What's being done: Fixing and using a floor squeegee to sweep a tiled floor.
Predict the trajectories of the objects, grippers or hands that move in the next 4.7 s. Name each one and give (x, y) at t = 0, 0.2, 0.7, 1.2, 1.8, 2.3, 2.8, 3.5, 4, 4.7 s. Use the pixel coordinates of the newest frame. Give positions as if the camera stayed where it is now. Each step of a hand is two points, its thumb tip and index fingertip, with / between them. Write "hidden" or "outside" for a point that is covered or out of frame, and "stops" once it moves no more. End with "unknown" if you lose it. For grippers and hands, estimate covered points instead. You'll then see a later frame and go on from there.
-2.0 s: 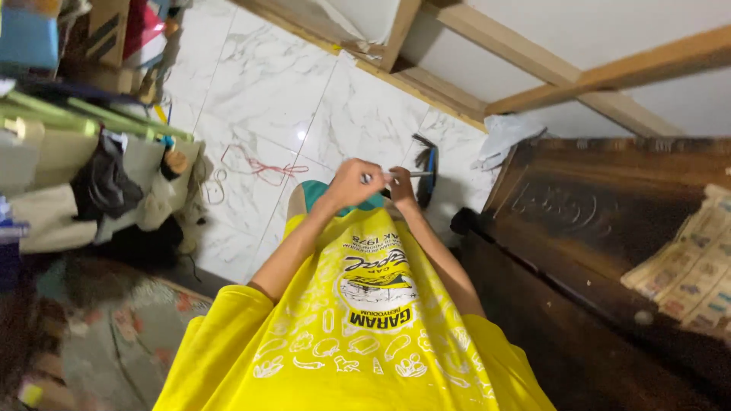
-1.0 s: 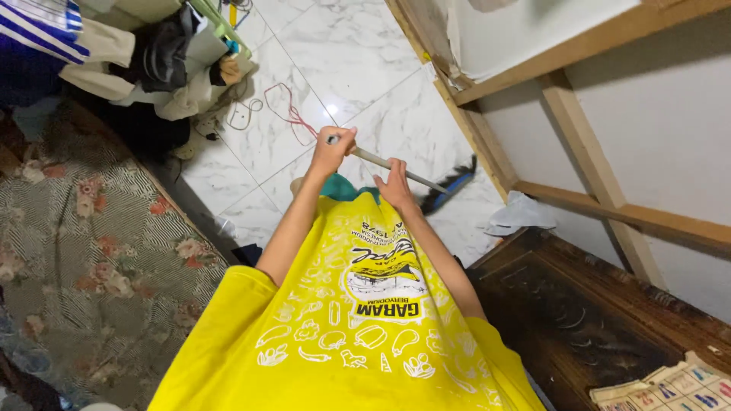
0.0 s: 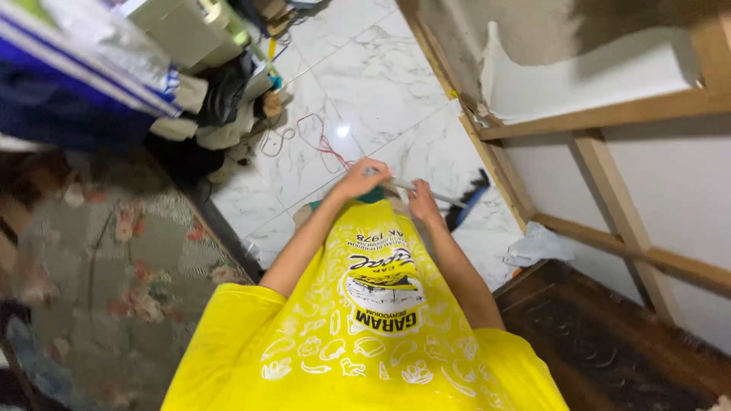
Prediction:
blue broom with black bristles and gray handle: (437, 196) (446, 208) (435, 174) (438, 181) (411, 145) (354, 85) (369, 85) (338, 99) (346, 87) (369, 94)
left hand: (391, 173)/(385, 181) (419, 189)/(404, 194) (394, 157)/(377, 164) (400, 157)/(392, 168) (350, 90)/(345, 107) (292, 48)/(294, 62) (342, 64)/(325, 68) (311, 58)/(298, 78) (315, 49)/(307, 67) (306, 46)/(300, 67)
right hand: (408, 190)/(413, 182) (421, 201)/(423, 194) (405, 174)/(401, 165) (411, 177)/(410, 167) (382, 134)/(380, 130) (329, 89)/(330, 84) (360, 90)/(355, 88) (334, 104)/(341, 98) (343, 93)/(348, 87) (345, 95)/(350, 87)

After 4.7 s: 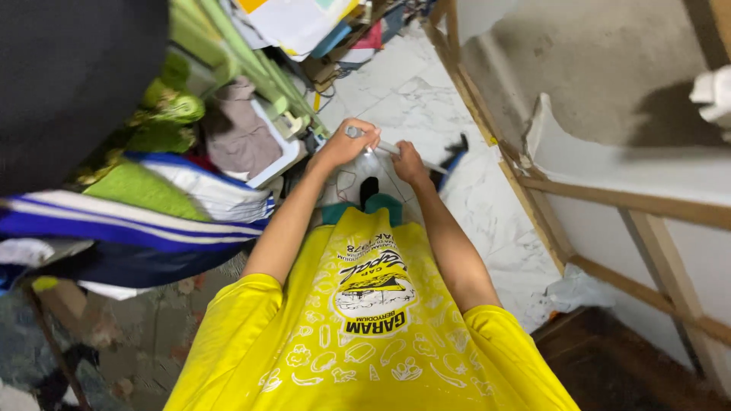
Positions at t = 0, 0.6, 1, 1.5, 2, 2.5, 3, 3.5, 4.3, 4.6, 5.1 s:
blue broom with black bristles and gray handle: (423, 161) (420, 176) (459, 175) (441, 200) (451, 195) (438, 203) (445, 204) (488, 260) (494, 300) (451, 270) (497, 305)
left hand: (378, 131)/(370, 148) (385, 152)/(391, 132) (359, 161)/(364, 142) (420, 200)/(431, 185) (450, 221)/(447, 217) (431, 219)/(436, 216) (435, 221)/(439, 215) (476, 275)/(479, 271) (480, 310)/(482, 307) (437, 275)/(446, 270) (480, 313)/(490, 309)
right hand: (391, 155)/(395, 147) (393, 164)/(394, 157) (496, 176)/(490, 171) (498, 237)/(486, 233) (501, 241)/(491, 239) (480, 250)/(470, 254) (476, 253)/(466, 250) (529, 319)/(513, 322) (537, 365)/(521, 364) (494, 326)/(479, 324) (533, 376)/(519, 372)

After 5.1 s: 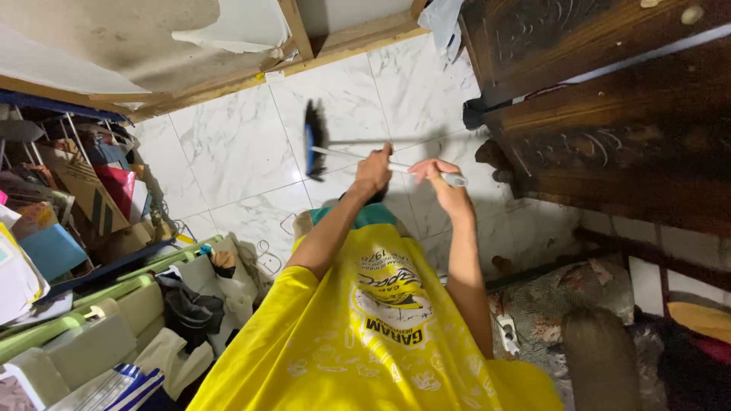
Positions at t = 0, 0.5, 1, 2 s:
blue broom with black bristles and gray handle: (361, 159) (368, 171) (375, 168) (440, 159)
left hand: (386, 168)/(388, 153) (390, 177)/(393, 168) (390, 174)/(391, 166) (452, 172)/(452, 168)
right hand: (428, 164)/(419, 178) (427, 175)/(420, 187) (435, 167)/(427, 177) (494, 173)/(488, 179)

